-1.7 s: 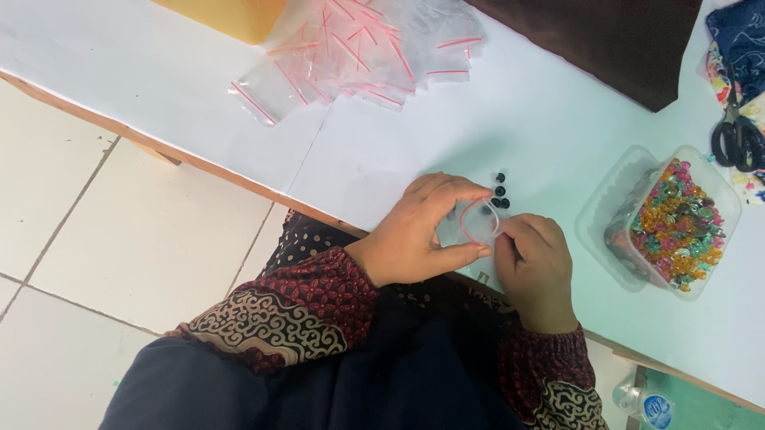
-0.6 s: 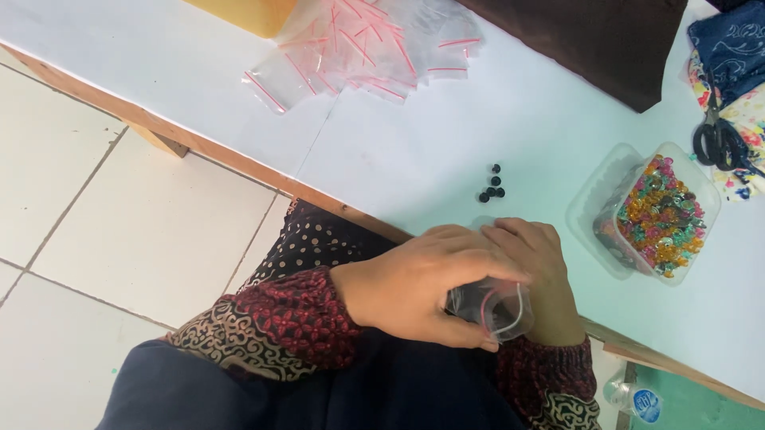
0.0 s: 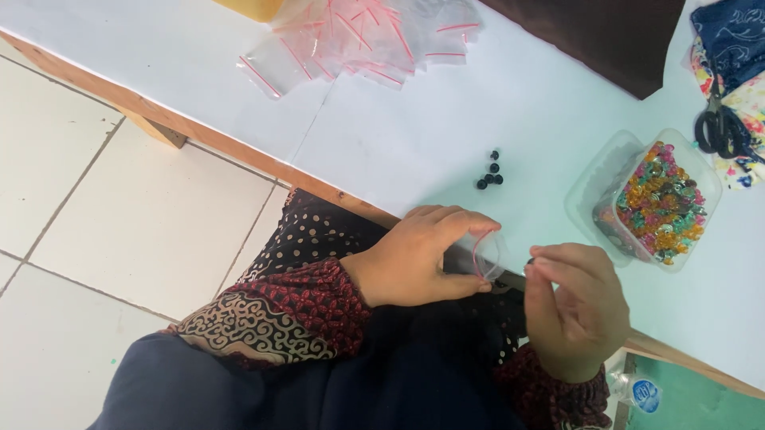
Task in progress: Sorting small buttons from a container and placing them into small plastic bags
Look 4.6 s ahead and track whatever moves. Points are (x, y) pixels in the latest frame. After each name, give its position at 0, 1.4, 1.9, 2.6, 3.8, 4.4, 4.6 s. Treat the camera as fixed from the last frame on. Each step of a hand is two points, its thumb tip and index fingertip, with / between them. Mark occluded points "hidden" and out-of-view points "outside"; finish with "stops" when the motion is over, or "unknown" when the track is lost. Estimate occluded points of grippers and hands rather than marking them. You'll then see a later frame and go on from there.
small clear zip bag with red seal: (480, 254) (459, 236) (461, 240) (473, 248) (461, 250) (477, 257) (478, 261)
small black button: (494, 154) (494, 154) (494, 154) (494, 154) hidden (523, 258) hidden
small black button: (498, 179) (498, 179) (509, 200) (528, 235) hidden hidden hidden
left hand: (485, 289)/(494, 227) (473, 268)/(476, 203) (477, 275)/(482, 212) (481, 279)/(488, 220) (470, 286)/(482, 225) (485, 293)/(494, 231) (487, 296)/(498, 236)
right hand: (531, 262)/(534, 263) (511, 213)/(511, 201) (476, 196)/(474, 179) (533, 234)/(532, 234) (505, 182)/(485, 165) (525, 261)/(520, 263) (517, 269)/(507, 272)

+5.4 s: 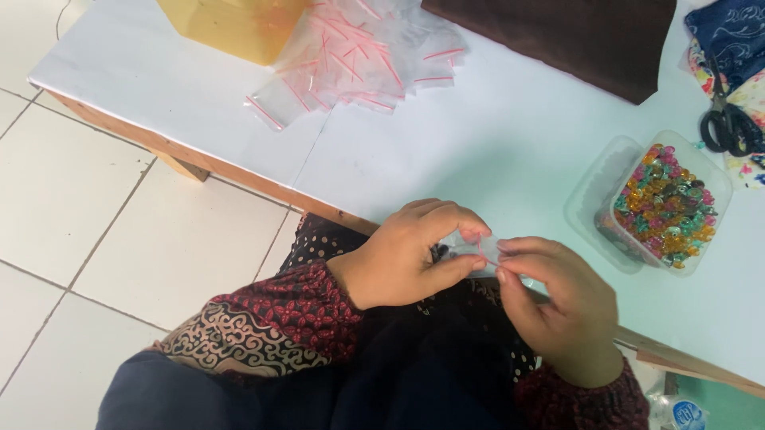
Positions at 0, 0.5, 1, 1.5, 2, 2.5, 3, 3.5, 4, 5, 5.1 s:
small clear zip bag with red seal: (473, 254) (521, 129) (512, 125) (502, 130) (508, 127) (498, 125) (499, 128) (501, 119) (499, 125) (494, 133) (494, 132)
left hand: (483, 262)/(483, 236) (521, 113)/(520, 108) (498, 117)/(498, 108) (489, 119)/(488, 110) (486, 130)/(495, 106) (475, 118)/(491, 71) (476, 140)/(474, 130) (490, 112)/(487, 118) (488, 145)/(489, 122) (474, 138)/(470, 139) (474, 134)/(477, 135)
right hand: (508, 266)/(504, 262) (543, 129)/(546, 121) (535, 122)/(533, 121) (512, 146)/(519, 124) (511, 146)/(531, 106) (514, 143)/(540, 99) (487, 172)/(493, 144) (494, 154)/(502, 132) (499, 157)/(504, 137) (506, 161)/(494, 154) (511, 159)/(494, 153)

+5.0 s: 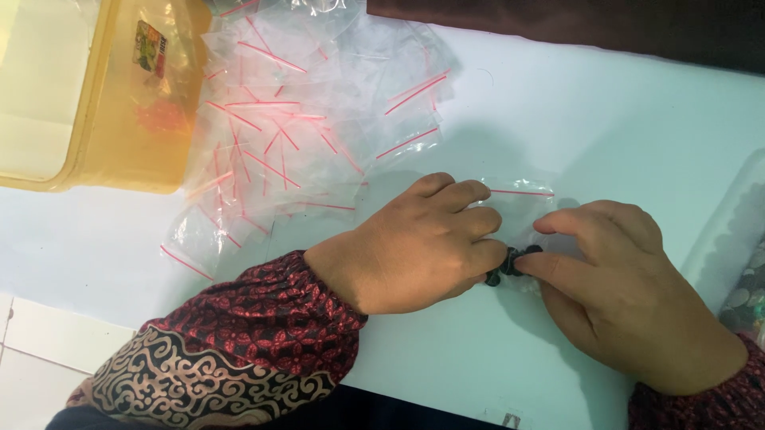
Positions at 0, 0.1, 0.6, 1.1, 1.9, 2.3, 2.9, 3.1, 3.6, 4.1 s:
left hand: (486, 248)/(477, 256) (484, 245)/(488, 254) (469, 249)/(477, 264) (474, 251)/(489, 265) (461, 247)/(474, 270) (480, 257)/(481, 269) (470, 244)/(474, 268) (478, 247)/(478, 265) (481, 252)/(499, 246) (487, 249)/(497, 248)
right hand: (546, 271)/(523, 265) (553, 265)/(523, 263) (543, 270)/(533, 259) (533, 279)/(522, 260) (537, 281)/(521, 260) (537, 280)/(524, 259) (550, 266)/(538, 263) (557, 263)/(536, 256) (577, 245)/(548, 240) (576, 245)/(547, 239)

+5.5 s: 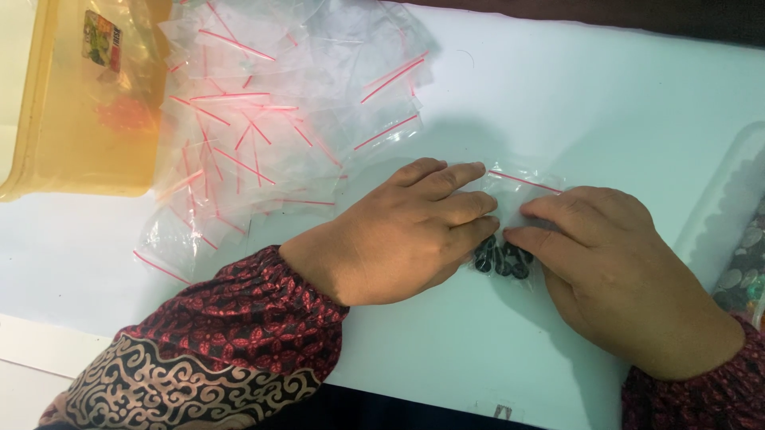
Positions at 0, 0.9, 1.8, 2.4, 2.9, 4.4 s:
left hand: (470, 235)/(495, 224) (449, 232)/(470, 238) (453, 232)/(462, 245) (454, 238)/(463, 247) (456, 246)/(463, 248) (457, 249)/(463, 250)

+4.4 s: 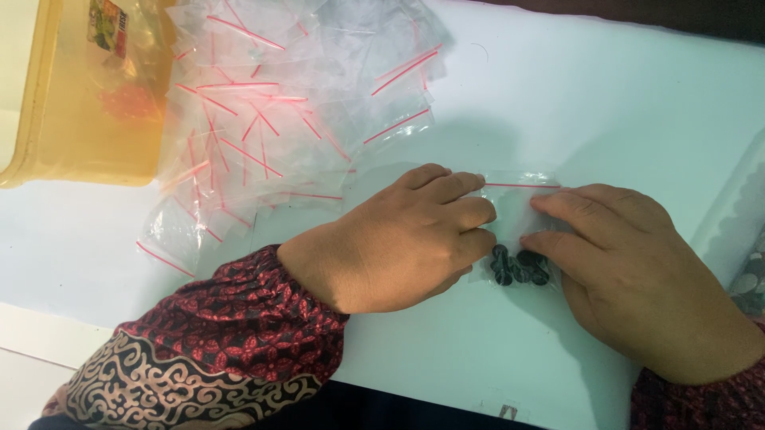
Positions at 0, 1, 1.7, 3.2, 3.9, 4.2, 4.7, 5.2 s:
small clear zip bag with red seal: (519, 228) (517, 228) (516, 227) (515, 228) (501, 240) (499, 249) (289, 427) outside
left hand: (467, 246)/(473, 247) (464, 253)/(475, 246) (463, 255)/(476, 246) (460, 257)/(466, 245) (479, 215)/(494, 185) (487, 230)/(478, 218) outside unknown
right hand: (564, 244)/(526, 242) (561, 245)/(530, 239) (555, 247)/(526, 238) (553, 244)/(523, 238) (518, 220)/(516, 199) (517, 242)/(519, 221) (333, 400)/(310, 401) unknown

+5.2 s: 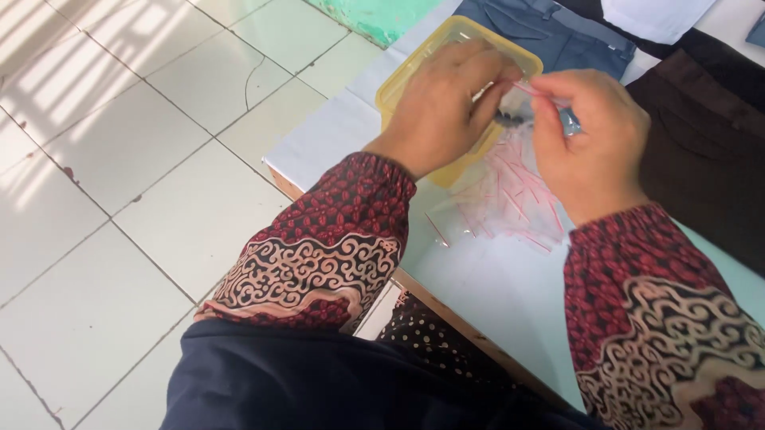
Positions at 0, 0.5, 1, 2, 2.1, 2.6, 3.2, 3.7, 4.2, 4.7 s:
left hand: (504, 84)/(511, 83) (496, 183)/(508, 155) (514, 345)/(525, 314) outside outside outside outside stops
right hand: (542, 96)/(537, 91) (502, 185)/(504, 169) (551, 311)/(536, 295) outside outside outside outside outside outside outside

